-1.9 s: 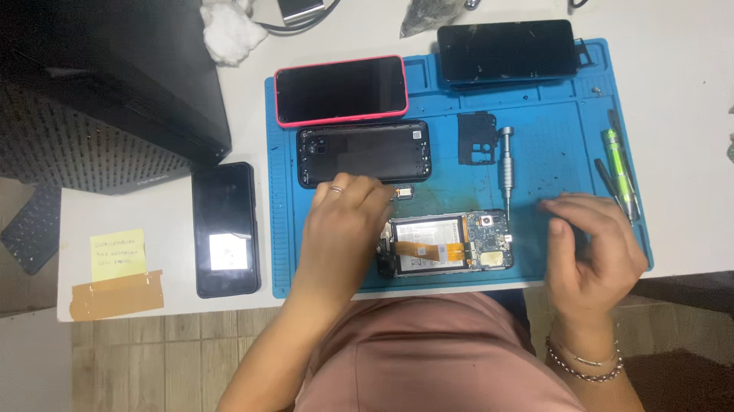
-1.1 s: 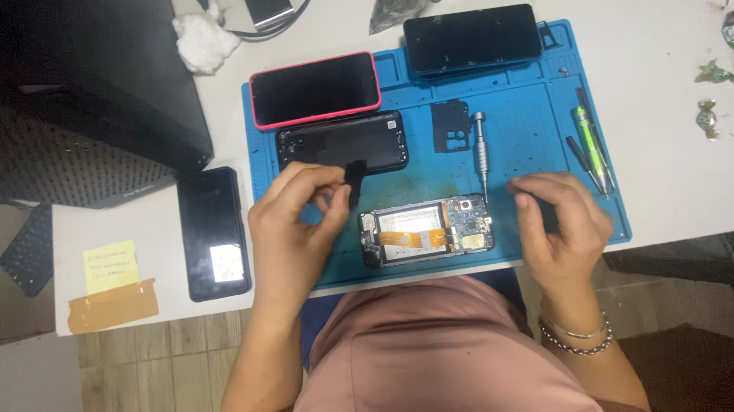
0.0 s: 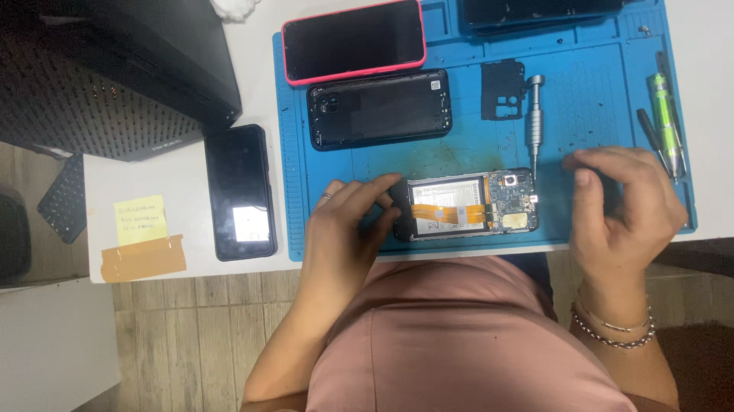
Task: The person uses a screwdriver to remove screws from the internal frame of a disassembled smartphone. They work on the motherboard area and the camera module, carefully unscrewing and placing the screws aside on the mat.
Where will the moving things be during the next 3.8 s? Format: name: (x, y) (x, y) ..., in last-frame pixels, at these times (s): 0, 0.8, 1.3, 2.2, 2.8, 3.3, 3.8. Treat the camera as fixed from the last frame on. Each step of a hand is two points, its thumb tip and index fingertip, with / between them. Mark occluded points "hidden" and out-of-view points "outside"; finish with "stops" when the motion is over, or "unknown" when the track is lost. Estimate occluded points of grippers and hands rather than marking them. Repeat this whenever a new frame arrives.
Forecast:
silver precision screwdriver: (536, 124) (536, 124) (536, 124) (536, 124) (537, 116) (632, 87) (618, 133)
left hand: (390, 212)/(398, 179) (392, 217)/(400, 185) (412, 237)/(413, 194) (408, 235)/(411, 196) (409, 244)/(386, 179) (401, 235)/(396, 193) (351, 181)/(359, 165)
right hand: (588, 165)/(579, 160) (584, 164)/(577, 157) (584, 163)/(576, 157) (581, 161)/(572, 156) (526, 138)/(551, 99) (627, 113)/(615, 82) (593, 149)/(681, 92)

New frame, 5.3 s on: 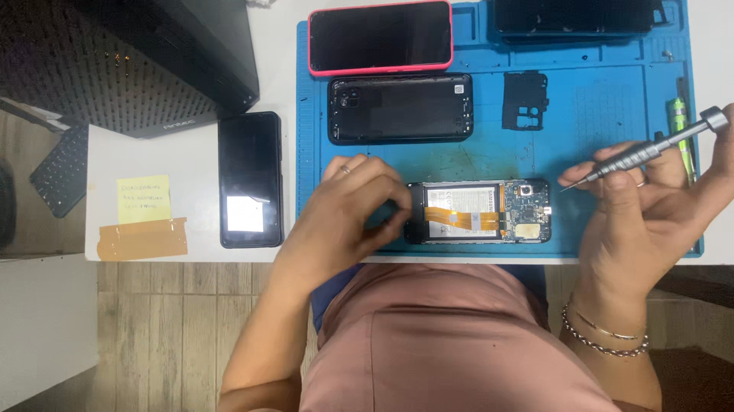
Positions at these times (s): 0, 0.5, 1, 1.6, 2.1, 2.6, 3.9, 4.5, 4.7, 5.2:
silver precision screwdriver: (637, 156) (637, 156) (636, 155) (619, 161) (613, 162) (615, 161) (612, 159) (611, 164) (547, 184) (428, 214)
left hand: (405, 209)/(406, 213) (406, 238)/(410, 239) (408, 238)/(408, 236) (405, 239)/(406, 229) (396, 236)/(400, 243) (401, 244)/(407, 240) (405, 237)/(407, 237) (405, 251)/(410, 239) (395, 263)/(401, 250) (397, 259)/(400, 248)
right hand: (615, 166)/(732, 123) (613, 167)/(728, 123) (611, 168)/(727, 120) (591, 164)/(714, 127) (586, 164)/(703, 125) (584, 164)/(706, 129) (581, 164)/(703, 127) (582, 169)/(701, 133) (518, 192)/(618, 152) (426, 233)/(457, 181)

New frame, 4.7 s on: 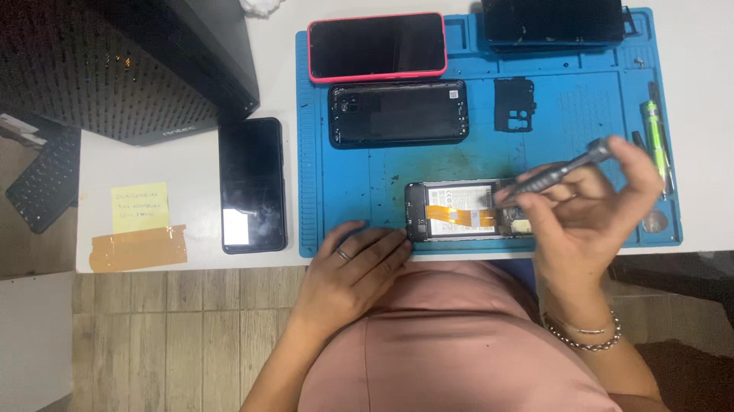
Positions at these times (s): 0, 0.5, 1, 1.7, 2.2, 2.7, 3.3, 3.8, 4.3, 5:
silver precision screwdriver: (547, 177) (439, 210) (435, 216) (427, 226) (426, 235) (441, 226) (444, 227) (436, 221) (427, 230) (503, 204)
left hand: (402, 261)/(409, 248) (403, 257)/(407, 245) (399, 255)/(408, 243) (407, 263)/(419, 243) (403, 263)/(421, 244) (405, 263)/(422, 243) (406, 259)/(425, 241) (410, 259)/(426, 240) (410, 263)/(425, 244) (405, 257)/(426, 239)
right hand: (518, 187)/(610, 145) (432, 230)/(463, 178) (430, 237)/(457, 189) (412, 242)/(420, 207) (421, 247)/(419, 217) (426, 247)/(449, 209) (438, 243)/(449, 214) (418, 243)/(441, 205) (412, 243)/(419, 210) (480, 218)/(552, 180)

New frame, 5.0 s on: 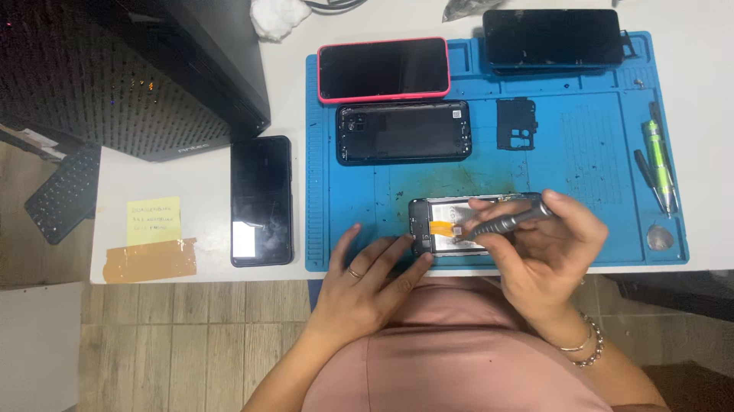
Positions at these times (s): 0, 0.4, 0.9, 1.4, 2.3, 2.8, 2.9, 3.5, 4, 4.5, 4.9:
silver precision screwdriver: (502, 222) (517, 207) (525, 212) (526, 215) stops
left hand: (408, 272)/(428, 255) (422, 270)/(437, 252) (397, 199)/(401, 196) (392, 197)/(397, 192) (388, 197)/(391, 211) (408, 219)/(414, 223) (418, 239)/(425, 233) (438, 254)/(444, 252) stops
right hand: (480, 235)/(548, 199) (501, 218)/(557, 173) (505, 229)/(567, 181) (506, 230)/(569, 182) (501, 233)/(565, 185) (503, 234)/(566, 186) (505, 233)/(568, 187) (499, 234)/(566, 187) stops

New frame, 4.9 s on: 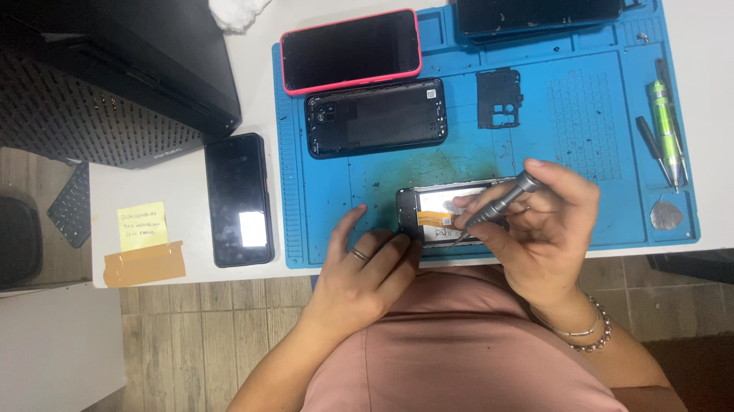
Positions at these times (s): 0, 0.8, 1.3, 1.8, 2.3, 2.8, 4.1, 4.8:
silver precision screwdriver: (492, 208) (442, 221) (437, 226) (438, 228) (423, 254) (426, 247) (417, 246) (419, 245)
left hand: (409, 252)/(413, 253) (402, 267)/(404, 254) (399, 260)/(399, 255) (399, 261)/(397, 258) (392, 270)/(395, 265) stops
right hand: (470, 227)/(535, 172) (429, 242)/(464, 191) (425, 245)/(456, 201) (428, 248)/(459, 206) (422, 264)/(421, 244) (422, 256)/(430, 228) stops

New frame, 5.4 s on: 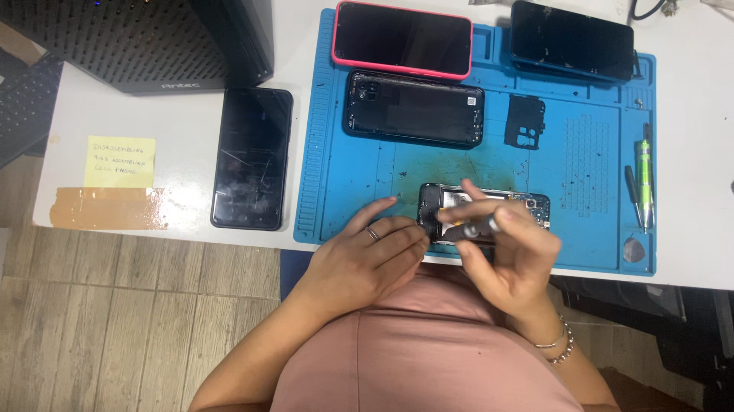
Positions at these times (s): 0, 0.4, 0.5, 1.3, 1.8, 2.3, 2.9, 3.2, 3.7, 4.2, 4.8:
silver precision screwdriver: (470, 230) (468, 229) (468, 233) (538, 209) (542, 216) stops
left hand: (424, 255)/(423, 250) (423, 257)/(423, 250) (424, 257)/(424, 250) (389, 195)/(396, 173) (400, 187)/(401, 185) (390, 178)/(402, 168) (401, 165)/(400, 173) (400, 187)/(400, 179) (420, 217)/(429, 213) (425, 219)/(431, 219) (424, 214)/(433, 218)
right hand: (455, 243)/(497, 211) (449, 242)/(489, 208) (449, 247)/(490, 212) (536, 218)/(599, 172) (537, 229)/(593, 182) stops

